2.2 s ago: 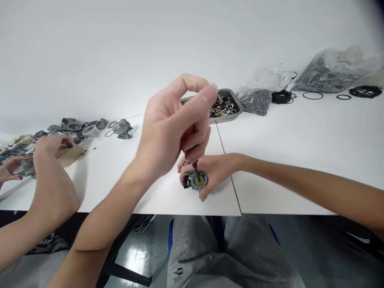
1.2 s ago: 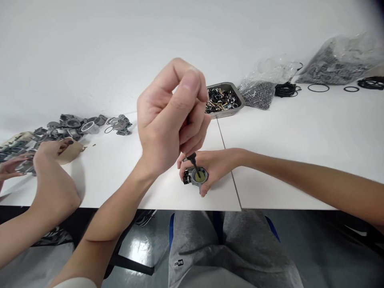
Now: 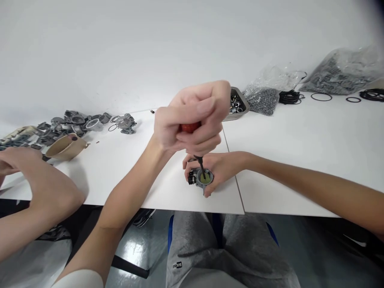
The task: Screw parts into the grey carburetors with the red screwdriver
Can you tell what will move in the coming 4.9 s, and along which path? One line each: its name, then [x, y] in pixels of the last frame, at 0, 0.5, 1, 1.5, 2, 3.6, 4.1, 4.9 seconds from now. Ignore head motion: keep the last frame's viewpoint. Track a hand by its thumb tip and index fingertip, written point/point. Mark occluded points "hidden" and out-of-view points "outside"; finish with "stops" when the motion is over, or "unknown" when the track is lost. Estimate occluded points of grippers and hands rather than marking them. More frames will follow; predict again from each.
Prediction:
red-handled screwdriver: [193, 136] [190, 149] [192, 160] [188, 146] hidden [172, 141] [169, 135] [159, 127]
grey carburetor: [202, 177] [201, 177] [200, 178] [201, 179] [201, 179] outside stops
grey carburetor: [126, 123] [126, 123] [126, 123] [126, 123] [126, 123] [126, 123] [126, 123] [156, 147]
left hand: [223, 87]/[207, 119] [227, 124]/[210, 141] [219, 95]/[215, 97] [210, 105]/[211, 98] [229, 131]/[218, 111] [171, 132]/[168, 129] [163, 130]/[162, 125] [157, 130]/[161, 126]
right hand: [208, 200]/[189, 182] [207, 199]/[188, 181] [205, 200]/[190, 183] [207, 199]/[189, 181] [207, 198]/[189, 182] outside [230, 136]/[221, 135] [215, 147]/[210, 133]

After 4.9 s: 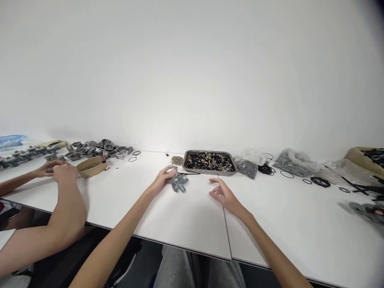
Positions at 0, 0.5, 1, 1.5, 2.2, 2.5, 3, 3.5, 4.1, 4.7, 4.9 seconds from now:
grey carburetor: [178, 182] [213, 205] [208, 205] stops
left hand: [177, 171]/[177, 169] [204, 176]/[209, 176] [197, 173]/[199, 175] [197, 175]/[199, 176] [198, 171]/[196, 172] [195, 169]/[195, 172] [196, 171]/[195, 172] [195, 169]/[195, 171] stops
right hand: [212, 192]/[210, 182] [212, 211]/[213, 204] [222, 163]/[225, 166] [224, 167]/[224, 168] [198, 166]/[199, 166] [220, 158]/[220, 159] [233, 172]/[227, 171] [231, 169]/[228, 169] [207, 168]/[205, 166] [198, 171]/[200, 174] [196, 172]/[197, 174]

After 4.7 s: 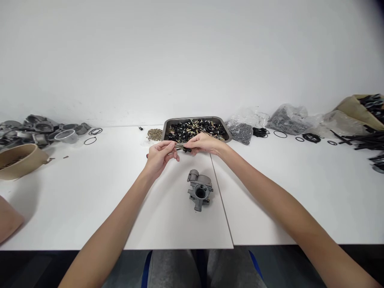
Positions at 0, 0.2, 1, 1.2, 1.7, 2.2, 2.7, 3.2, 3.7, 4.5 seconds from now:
grey carburetor: [200, 190] [200, 190] [200, 190] [200, 190] [199, 190] [197, 191] [201, 198] stops
brass shaft with black lever: [181, 148] [182, 149] [181, 151] [181, 157] [180, 181] [181, 186] [190, 202] stops
left hand: [177, 143]/[177, 145] [178, 144]/[176, 144] [181, 149]/[176, 145] [183, 155]/[178, 154] [181, 178]/[177, 181] [184, 183]/[176, 188] [189, 209]/[189, 203] [186, 206]/[183, 202] [185, 205]/[184, 202] [182, 209]/[185, 204]
right hand: [183, 146]/[186, 150] [181, 147]/[181, 150] [182, 145]/[182, 151] [192, 156]/[188, 165] [192, 162]/[186, 177] [192, 160]/[186, 177] [188, 169]/[185, 189] stops

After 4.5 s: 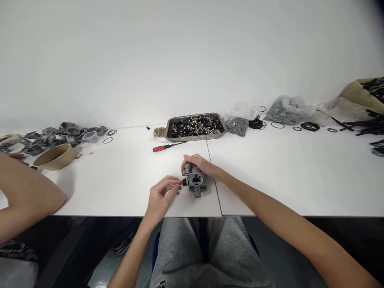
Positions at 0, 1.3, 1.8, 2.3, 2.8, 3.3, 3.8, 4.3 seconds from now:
red-handled screwdriver: [168, 146] [130, 132] [136, 137] stops
round brass plate: hidden hidden hidden hidden hidden hidden [181, 129] [191, 163]
left hand: [179, 184]/[182, 182] [133, 136]/[130, 134] [133, 136]/[132, 137] [132, 136]/[131, 138] [134, 137]/[133, 139] stops
right hand: [184, 155]/[183, 172] [185, 150]/[181, 164] [185, 150]/[182, 164] [187, 149]/[184, 163] [171, 125]/[172, 124] [173, 128]/[174, 125] [178, 126]/[181, 129] [192, 165]/[187, 163]

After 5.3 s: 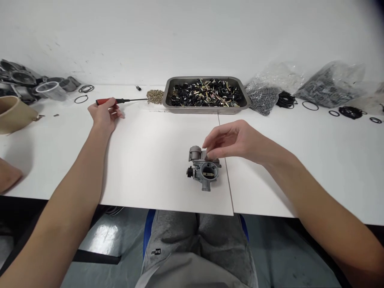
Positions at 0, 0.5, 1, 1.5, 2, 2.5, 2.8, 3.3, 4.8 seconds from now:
round brass plate: [206, 156] [209, 168] [209, 171] [208, 171] [209, 172] [211, 171] [211, 171] [208, 172] [206, 172]
right hand: [210, 157]/[205, 148] [206, 168]/[196, 156] [204, 167]/[194, 157] [210, 169]/[211, 171] [216, 164]/[212, 172] [208, 165]/[212, 171] [210, 164]/[215, 170] [205, 172]/[205, 157] [207, 127]/[209, 132]

